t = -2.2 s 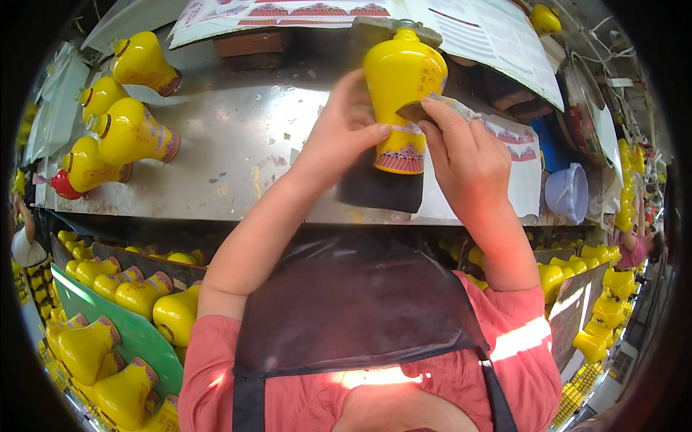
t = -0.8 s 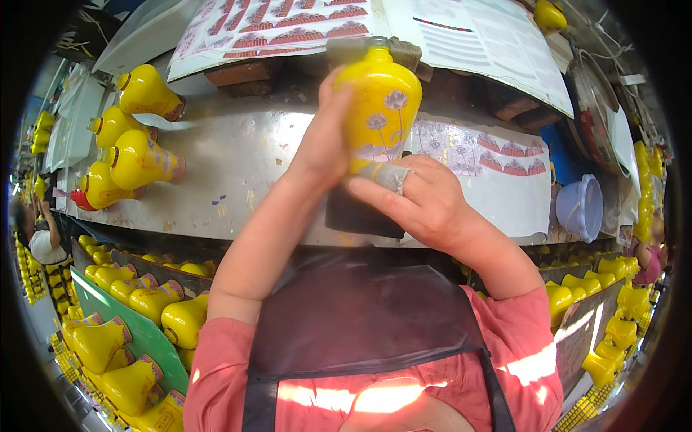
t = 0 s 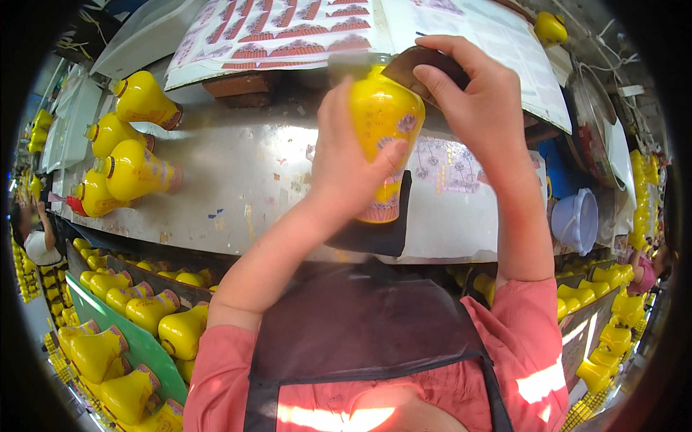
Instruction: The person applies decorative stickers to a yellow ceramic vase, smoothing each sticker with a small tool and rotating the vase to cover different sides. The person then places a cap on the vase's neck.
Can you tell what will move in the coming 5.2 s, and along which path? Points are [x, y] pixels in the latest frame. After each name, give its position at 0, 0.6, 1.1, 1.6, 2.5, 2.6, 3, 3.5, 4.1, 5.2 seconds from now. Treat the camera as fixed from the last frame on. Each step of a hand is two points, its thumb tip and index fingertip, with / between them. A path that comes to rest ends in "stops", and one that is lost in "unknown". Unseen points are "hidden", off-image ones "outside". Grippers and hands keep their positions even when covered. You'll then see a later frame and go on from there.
brown flat scraper: [416, 67] [391, 65] [364, 195] [398, 148] [409, 208] [413, 210] [412, 215] [439, 135] [395, 186] [368, 187]
left hand: [397, 145]/[343, 82] [396, 99]/[359, 78] [359, 76]/[364, 77] [339, 85]/[346, 77] [374, 145]/[324, 101] [370, 144]/[325, 102] [376, 149]/[325, 101] [399, 164]/[327, 100] [387, 211]/[348, 120] [337, 159]/[332, 119]
right hand: [419, 71]/[418, 47] [396, 62]/[392, 41] [407, 182]/[384, 173] [420, 158]/[417, 141] [386, 156]/[416, 103] [386, 161]/[415, 107] [384, 167]/[413, 109] [440, 132]/[442, 109] [406, 197]/[402, 195] [381, 226]/[357, 207]

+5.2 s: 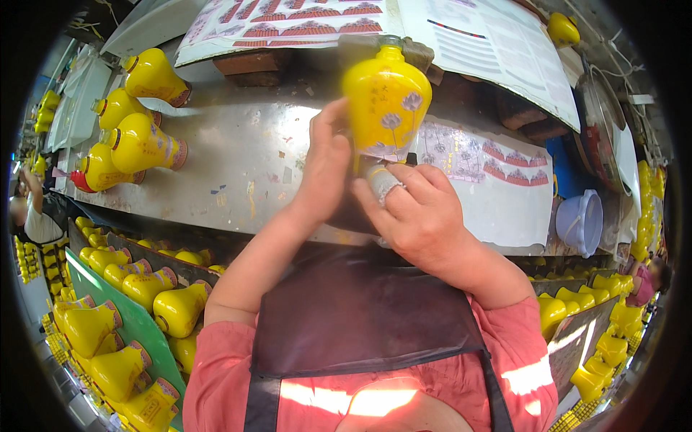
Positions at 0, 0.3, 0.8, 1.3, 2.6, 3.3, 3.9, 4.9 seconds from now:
brown flat scraper: [373, 165] [394, 142] [422, 77] [415, 51] [376, 186] [408, 173] [437, 141] [428, 122]
left hand: [342, 135]/[340, 98] [376, 149]/[343, 99] [387, 140]/[340, 74] [405, 96]/[374, 63] [361, 56]/[372, 57] [353, 58]/[372, 58] [343, 58]/[365, 59] [339, 57]/[366, 58]
right hand: [384, 206]/[360, 184] [406, 151]/[402, 129] [425, 74]/[428, 56] [415, 45]/[415, 32] [397, 192]/[393, 192] [405, 179]/[419, 175] [426, 145]/[438, 128] [426, 126]/[440, 109]

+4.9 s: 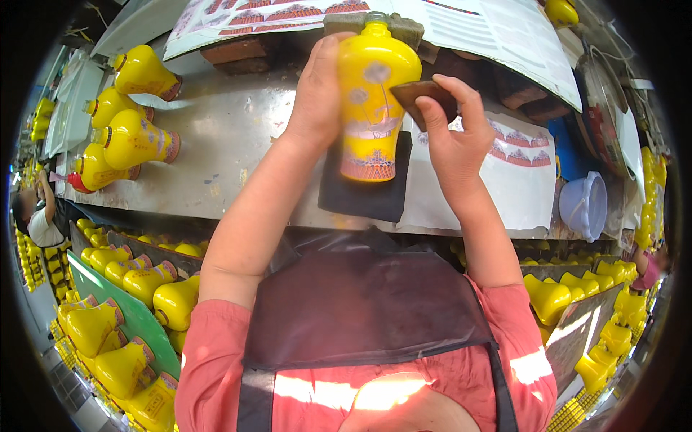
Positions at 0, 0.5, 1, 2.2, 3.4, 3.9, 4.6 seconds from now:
brown flat scraper: [422, 99] [385, 119] [405, 83] [411, 33] [429, 153] [426, 187] [410, 215]
left hand: [325, 37]/[355, 38] [310, 33]/[361, 33] [374, 92]/[342, 39] [378, 148]/[333, 68] [377, 165]/[332, 87] [376, 165]/[338, 91] [368, 172]/[334, 95]
right hand: [420, 104]/[434, 85] [401, 148]/[394, 140] [408, 72]/[412, 47] [412, 30]/[413, 14] [438, 134]/[434, 126] [423, 144]/[420, 106] [413, 165]/[409, 115]

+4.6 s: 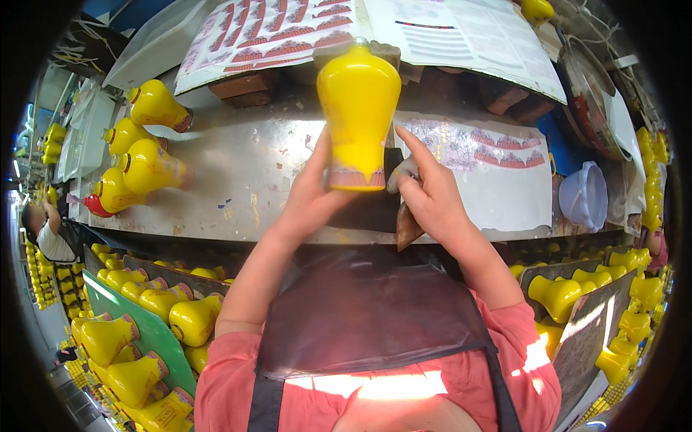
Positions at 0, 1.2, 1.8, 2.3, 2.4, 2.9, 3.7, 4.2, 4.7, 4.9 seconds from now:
yellow ceramic vase: [358, 114] [365, 119] [367, 121] [371, 120] [372, 120] [368, 120] stops
left hand: [365, 188]/[330, 122] [374, 187]/[335, 124] [378, 185]/[329, 121] [385, 182]/[338, 114] [380, 183]/[334, 114] [379, 187]/[335, 118] [379, 186]/[337, 119] [370, 184]/[335, 126] [375, 186]/[343, 128] [375, 186]/[343, 128]
right hand: [407, 178]/[399, 133] [392, 172]/[402, 132] [394, 175]/[406, 128] [399, 177]/[406, 123] [400, 175]/[406, 123] [396, 178]/[402, 132] stops

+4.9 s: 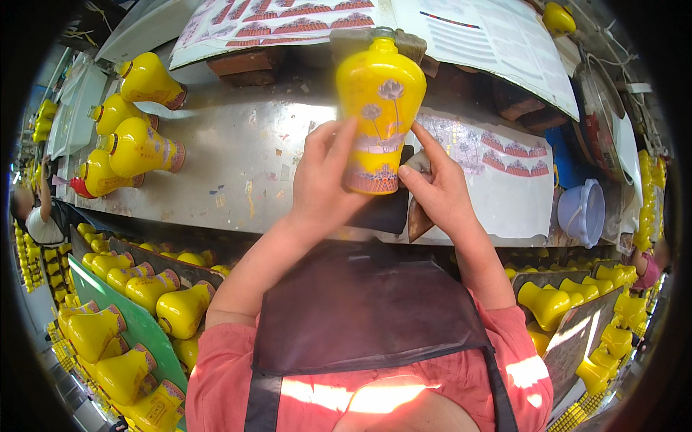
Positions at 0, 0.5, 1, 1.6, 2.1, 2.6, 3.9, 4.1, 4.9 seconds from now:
brown flat scraper: [418, 220] [418, 219] [419, 212] [408, 201] [407, 200] [411, 196] [435, 197] [434, 177] [433, 163]
left hand: [381, 182]/[355, 119] [380, 184]/[354, 120] [377, 173]/[329, 100] [371, 147]/[327, 87] [379, 147]/[327, 87] [374, 138]/[326, 81] [376, 71]/[358, 60] [369, 67]/[359, 62] [367, 63]/[363, 63]
right hand: [402, 171]/[411, 126] [403, 172]/[410, 126] [409, 153]/[418, 110] [388, 145]/[416, 96] [387, 140]/[413, 97] [390, 134]/[408, 94] [402, 147]/[422, 99] [404, 122]/[421, 81] [403, 98]/[409, 73]

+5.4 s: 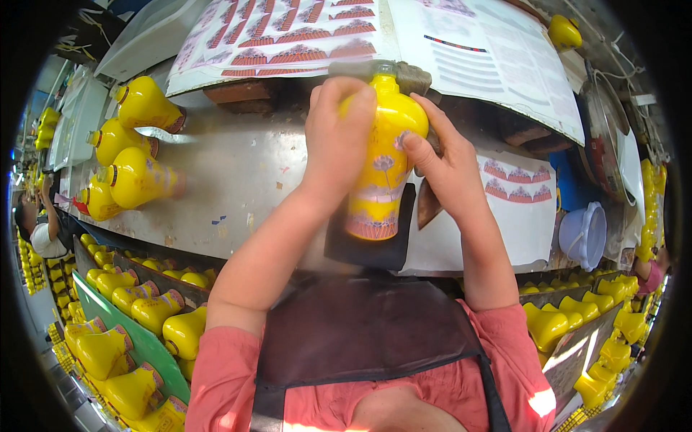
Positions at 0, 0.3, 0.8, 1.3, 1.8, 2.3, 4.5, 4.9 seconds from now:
brown flat scraper: [427, 205] [435, 214] [425, 209] [428, 222] [428, 221] [447, 191] hidden hidden
thin dark decal strip: [455, 44] [455, 44] [455, 44] [455, 44] [455, 44] [455, 44] [396, 92] [413, 108]
left hand: [364, 95]/[363, 93] [312, 97]/[346, 89] [324, 104]/[373, 102] [330, 105]/[375, 102] [332, 104]/[372, 101] [335, 107]/[375, 104] [372, 86]/[363, 97] [388, 102]/[374, 104]
right hand: [404, 140]/[414, 104] [413, 151]/[425, 110] [393, 153]/[421, 102] [418, 161]/[428, 119] [422, 159]/[429, 115] [438, 128]/[435, 104] [436, 106]/[426, 94] [457, 134]/[443, 107]

